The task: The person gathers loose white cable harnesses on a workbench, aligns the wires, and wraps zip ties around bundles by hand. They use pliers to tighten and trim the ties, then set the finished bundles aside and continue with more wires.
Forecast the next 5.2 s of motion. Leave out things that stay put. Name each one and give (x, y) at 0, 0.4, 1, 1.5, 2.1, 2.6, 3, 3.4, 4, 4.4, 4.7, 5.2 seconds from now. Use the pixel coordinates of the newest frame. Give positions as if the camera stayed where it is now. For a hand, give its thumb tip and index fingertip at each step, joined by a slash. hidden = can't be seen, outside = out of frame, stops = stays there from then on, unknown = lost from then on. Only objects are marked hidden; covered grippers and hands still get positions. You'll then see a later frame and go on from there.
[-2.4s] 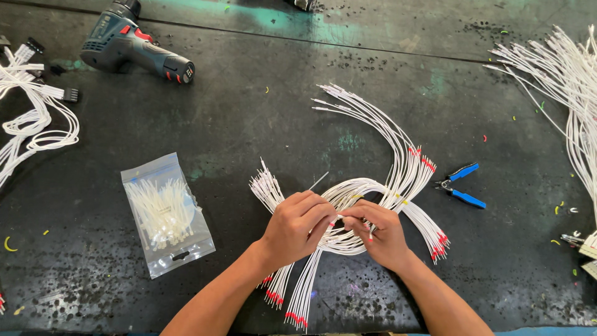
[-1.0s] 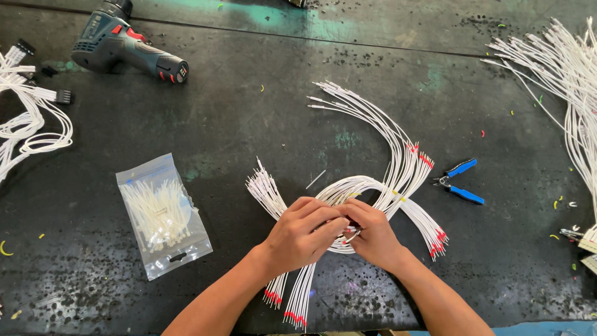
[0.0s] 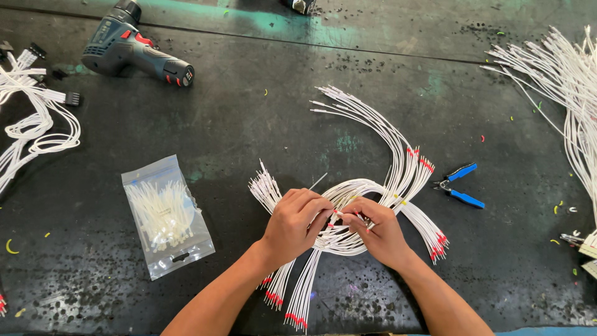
left hand: (329, 212)/(328, 208) (329, 213)/(328, 210) (338, 230)/(346, 217) (329, 216)/(329, 212) (328, 218)/(329, 212) (330, 220)/(329, 215) (316, 202)/(318, 199) (326, 215)/(329, 209) (328, 221)/(333, 218) (324, 209)/(321, 202) (324, 207)/(324, 203) (320, 202)/(321, 201)
right hand: (345, 218)/(343, 216) (345, 218)/(345, 216) (343, 219)/(340, 209) (345, 218)/(343, 213) (343, 219)/(341, 220) (340, 235)/(335, 205) (369, 215)/(361, 198) (348, 220)/(344, 211) (344, 221)/(342, 217) (373, 230)/(356, 208) (404, 217)/(377, 196) (364, 246)/(350, 223)

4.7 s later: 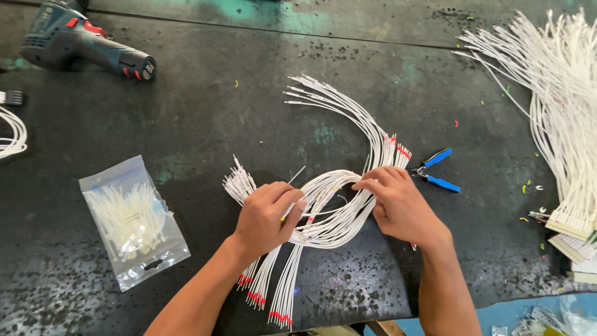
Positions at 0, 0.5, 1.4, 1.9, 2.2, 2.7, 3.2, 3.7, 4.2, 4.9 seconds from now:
white wire bundle with plain tips: (376, 142) (374, 144) (368, 153) (371, 158) (396, 176) (398, 245) (271, 218) (235, 244) (252, 251) (198, 221)
left hand: (302, 202)/(301, 198) (298, 197)/(298, 196) (287, 192)/(291, 194) (291, 199)/(293, 194) (292, 203)/(295, 192) (372, 274)/(371, 221) (258, 217)/(246, 217) (318, 230)/(315, 221) (322, 238)/(321, 235) (281, 196)/(270, 195)
right hand: (383, 206)/(356, 187) (344, 239)/(329, 217) (340, 228)/(337, 219) (363, 190)/(355, 184) (479, 143)/(454, 161) (536, 250)/(482, 255) (461, 216)/(443, 212) (325, 213)/(316, 212) (365, 207)/(339, 192) unknown

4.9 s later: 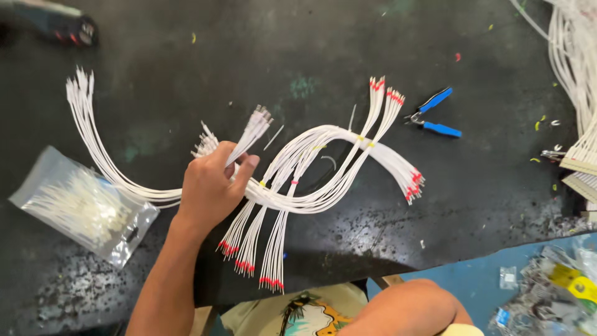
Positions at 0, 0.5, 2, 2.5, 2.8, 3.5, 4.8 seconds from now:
white wire bundle with plain tips: (160, 196) (151, 199) (185, 208) (183, 198) (175, 199) (185, 198) (209, 199)
small yellow tie: hidden hidden hidden hidden (266, 176) (281, 178) (305, 200)
left hand: (252, 160)/(241, 161) (254, 189)/(239, 193) (282, 173)/(278, 182) (270, 171)/(268, 185) (258, 164)/(263, 179) (269, 170)/(271, 171) (281, 225)/(280, 227)

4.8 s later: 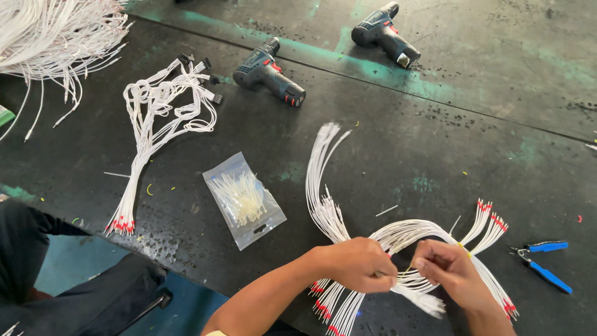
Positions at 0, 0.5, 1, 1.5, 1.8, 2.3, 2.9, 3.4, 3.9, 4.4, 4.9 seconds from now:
small yellow tie: (407, 270) (395, 246) (403, 244) (409, 237) (410, 239) (410, 243) (411, 241) (410, 240) (408, 242) stops
left hand: (386, 277)/(381, 279) (393, 238)/(400, 232) (399, 234)/(401, 229) (408, 247)/(414, 242) (410, 244)/(412, 238) (403, 243)/(407, 238) (400, 248)/(409, 241) (400, 243)/(410, 234) (401, 243)/(406, 237) (400, 241)/(401, 234) (400, 239)/(398, 234)
right hand: (415, 264)/(415, 267) (404, 255)/(402, 257) (412, 249)/(406, 250) (413, 245)/(408, 241) (403, 251)/(402, 247) (410, 252)/(410, 249) (411, 249)/(411, 248) (410, 248)/(409, 248) stops

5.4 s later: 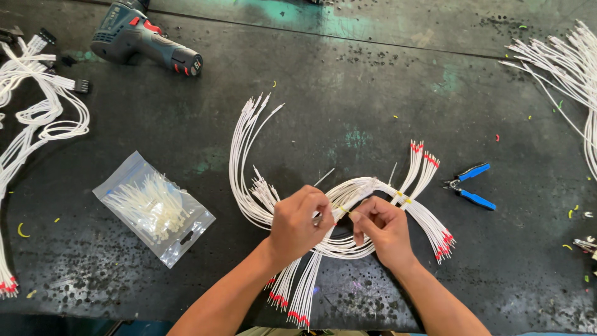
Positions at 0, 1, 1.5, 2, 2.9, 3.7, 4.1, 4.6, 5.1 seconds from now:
white wire bundle with plain tips: (252, 217) (270, 220) (258, 216) (254, 213) (253, 215) (248, 214) (253, 216) (341, 124) (341, 124)
small yellow tie: (344, 210) (348, 214) (350, 216) (349, 212) (346, 206) (339, 205) (346, 207) (373, 48) (373, 48)
left hand: (330, 206)/(325, 202) (337, 220)/(339, 213) (339, 223)/(340, 219) (348, 228)/(351, 221) (342, 217)/(343, 210) (325, 206)/(324, 207) (344, 223)/(342, 218) outside unknown
right hand: (356, 215)/(358, 220) (355, 216)/(351, 210) (353, 222)/(351, 219) (355, 216)/(354, 216) (353, 211)/(350, 214) (354, 209)/(354, 215) (353, 210)/(345, 208) (440, 139)/(442, 123) (436, 174)/(439, 165)

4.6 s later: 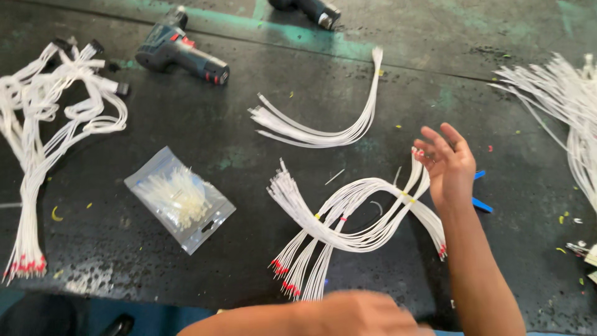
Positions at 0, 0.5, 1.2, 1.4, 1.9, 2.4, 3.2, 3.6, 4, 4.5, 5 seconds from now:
white wire bundle with red tips: (357, 241) (357, 241) (360, 247) (343, 243) (332, 243) (337, 249) (339, 254) stops
blue-handled cutting pliers: (479, 194) (479, 194) (479, 194) (479, 194) (468, 190) (396, 203) (391, 200) (407, 200) (409, 202) (406, 201) (402, 202)
right hand: (440, 139)/(441, 127) (437, 172)/(439, 164) (432, 199)/(439, 176) (460, 205)/(476, 173) (464, 198)/(473, 177) (391, 207)/(390, 184) (389, 202)/(391, 192) (396, 196)/(387, 195) (394, 199)/(387, 201) (390, 199)/(386, 202) (387, 200)/(385, 203)

